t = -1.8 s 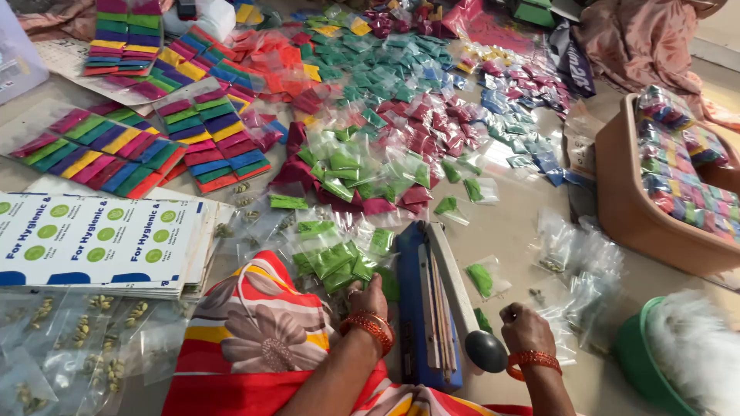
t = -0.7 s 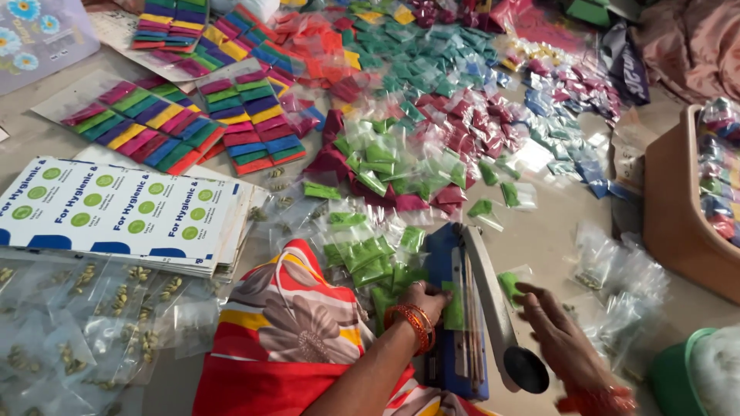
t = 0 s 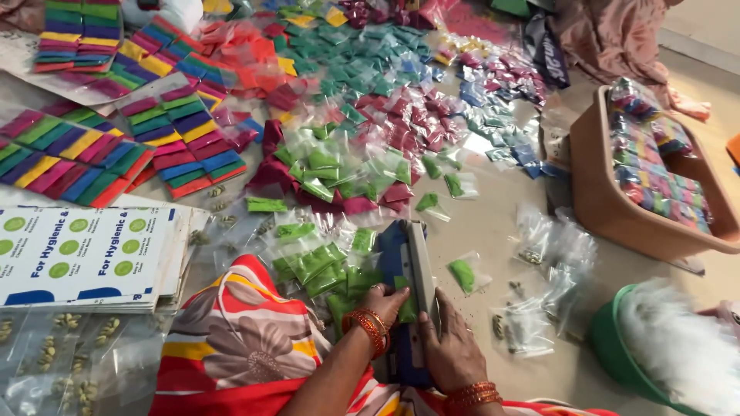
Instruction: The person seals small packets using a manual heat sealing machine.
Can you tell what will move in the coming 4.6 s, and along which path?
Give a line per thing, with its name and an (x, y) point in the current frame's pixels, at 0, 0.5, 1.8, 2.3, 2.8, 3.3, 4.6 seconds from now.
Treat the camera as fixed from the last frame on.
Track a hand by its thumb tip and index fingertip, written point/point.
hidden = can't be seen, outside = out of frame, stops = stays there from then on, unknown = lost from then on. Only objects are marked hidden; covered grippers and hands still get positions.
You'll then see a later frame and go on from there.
green powder packet: (464, 274) (462, 272) (468, 309) (467, 307) (467, 305) (457, 285) (428, 302)
left hand: (407, 287)/(402, 292) (421, 307)/(380, 281) (409, 289)/(405, 296) (406, 277)/(396, 280) (391, 266)/(389, 271) (402, 282)/(401, 285) (414, 277)/(403, 283)
right hand: (425, 314)/(443, 289) (478, 266)/(473, 268) (477, 301)/(479, 296) (474, 300)/(481, 301) (478, 296)/(483, 295) (473, 284)/(479, 280) (457, 284)/(450, 285)

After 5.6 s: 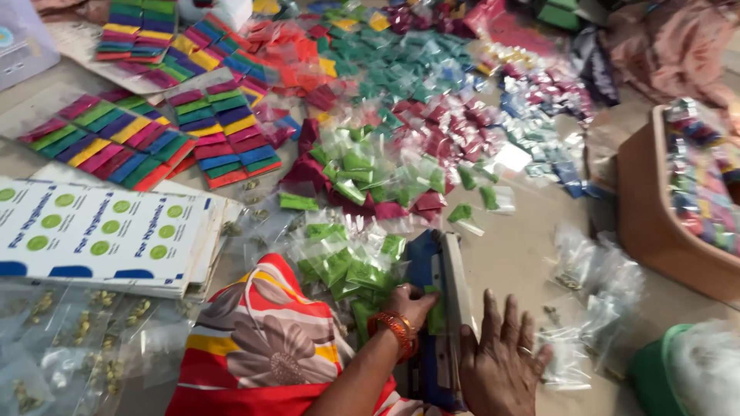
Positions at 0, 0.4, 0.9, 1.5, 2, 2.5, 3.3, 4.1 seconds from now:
green powder packet: (461, 215) (461, 215) (461, 215) (461, 215) (461, 215) (466, 221) (524, 333) (520, 314)
left hand: (437, 294)/(424, 297) (424, 289)/(417, 292) (416, 293)/(407, 291) (420, 288)/(409, 288) (425, 299)/(409, 297) (444, 293)/(438, 293) (402, 264)/(384, 259) (460, 271)/(477, 263)
right hand: (465, 327)/(493, 290) (450, 334)/(474, 305) (474, 322)/(484, 311) (457, 314)/(464, 308) (485, 238)/(483, 244) (480, 229)/(485, 230) (541, 327)/(556, 305) (552, 319)/(551, 311)

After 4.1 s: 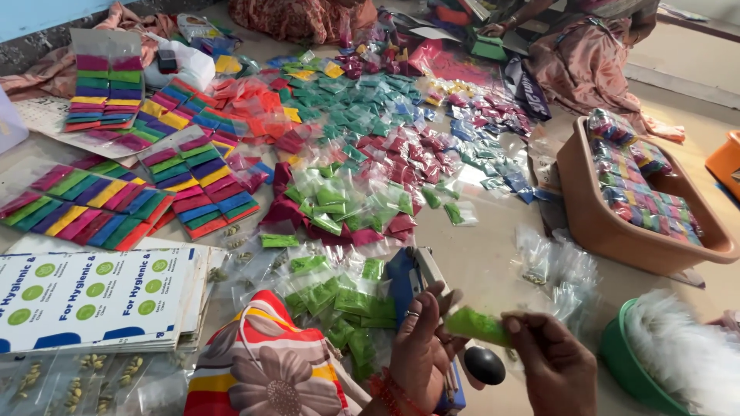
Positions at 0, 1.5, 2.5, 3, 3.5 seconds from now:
blue heat sealer with lever arm: (425, 312) (425, 312) (420, 328) (430, 324) (438, 331)
green powder packet: (478, 325) (418, 335) (413, 339) (422, 323) (426, 337)
left hand: (424, 294)/(439, 285) (422, 322)/(409, 320) (409, 324)/(400, 325) (414, 314)/(409, 321) (389, 304)/(386, 305)
right hand: (512, 325)/(510, 317) (460, 313)/(448, 322) (429, 360)/(445, 319) (438, 346)/(459, 315) (471, 345)/(468, 326)

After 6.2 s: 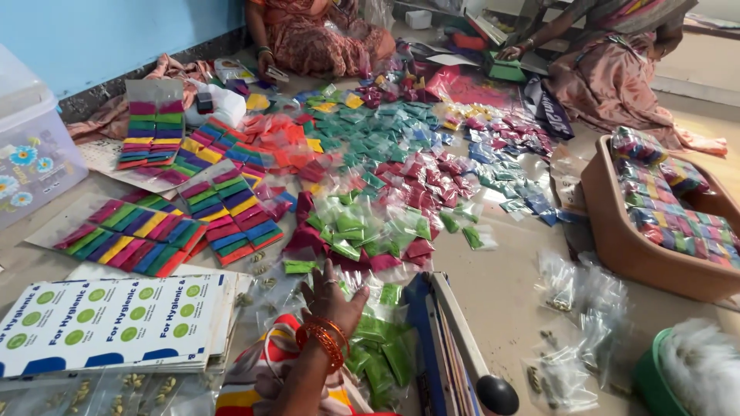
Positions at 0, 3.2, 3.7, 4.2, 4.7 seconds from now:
green powder packet: (450, 221) (446, 216) (491, 277) hidden hidden
green powder packet: (475, 237) (475, 237) (475, 237) (475, 237) (462, 252)
right hand: (640, 410)/(647, 383) (453, 209)/(460, 212) (507, 273)/(507, 267) (513, 299)/(520, 296) (476, 251)/(477, 254)

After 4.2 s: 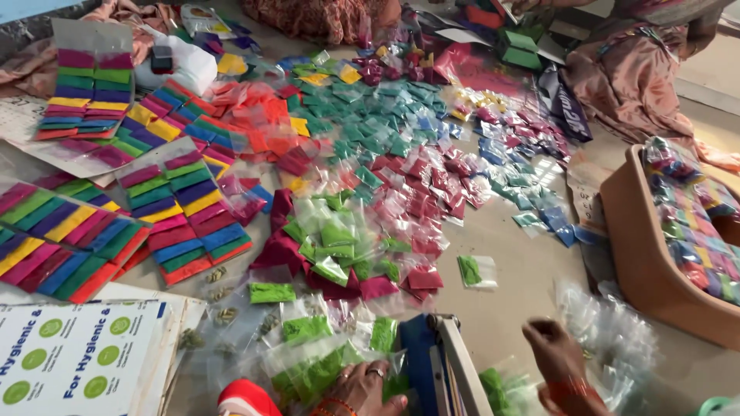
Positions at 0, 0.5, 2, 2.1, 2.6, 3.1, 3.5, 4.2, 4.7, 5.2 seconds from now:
green powder packet: hidden hidden (408, 245) (402, 247) (445, 394) (460, 410) outside (459, 395) (465, 402) outside
right hand: (523, 330)/(530, 326) (485, 271)/(485, 272) (409, 227)/(413, 229) (412, 234)/(419, 238) (472, 367)/(481, 388) (522, 402)/(515, 369) (515, 403)/(506, 383) outside/(521, 405) outside/(537, 375) outside/(532, 391)

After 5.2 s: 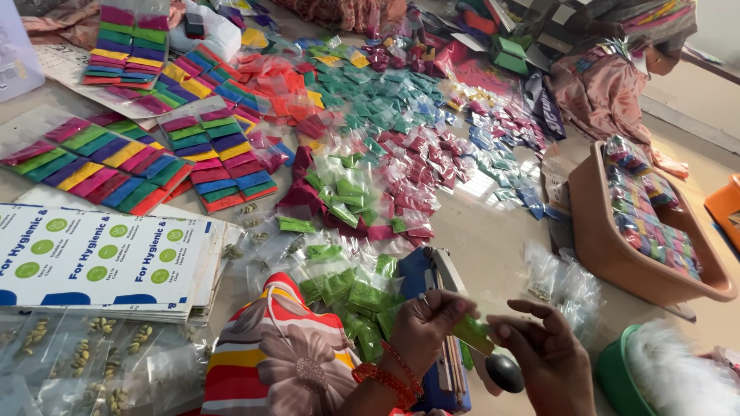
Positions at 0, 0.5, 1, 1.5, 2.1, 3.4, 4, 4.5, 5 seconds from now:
blue heat sealer with lever arm: (444, 324) (444, 324) (444, 324) (444, 324) (444, 324) (444, 324) (444, 324) (431, 325) (426, 325)
green powder packet: (473, 333) (471, 340) (468, 346) (472, 356) (471, 356) (487, 364) (435, 337) (420, 331) (417, 333)
left hand: (462, 303)/(469, 308) (488, 321)/(482, 314) (485, 307)/(479, 312) (483, 303)/(484, 319) (495, 320)/(486, 324) (489, 320)/(484, 317) (434, 320)/(421, 324) (419, 323)/(412, 320) (416, 320)/(409, 321)
right hand: (506, 329)/(511, 305) (489, 348)/(482, 347) (490, 354)/(483, 351) (506, 355)/(495, 348) (494, 366)/(485, 355) (530, 346)/(522, 335) (462, 326)/(457, 318) (460, 337)/(463, 309) (442, 340)/(459, 307)

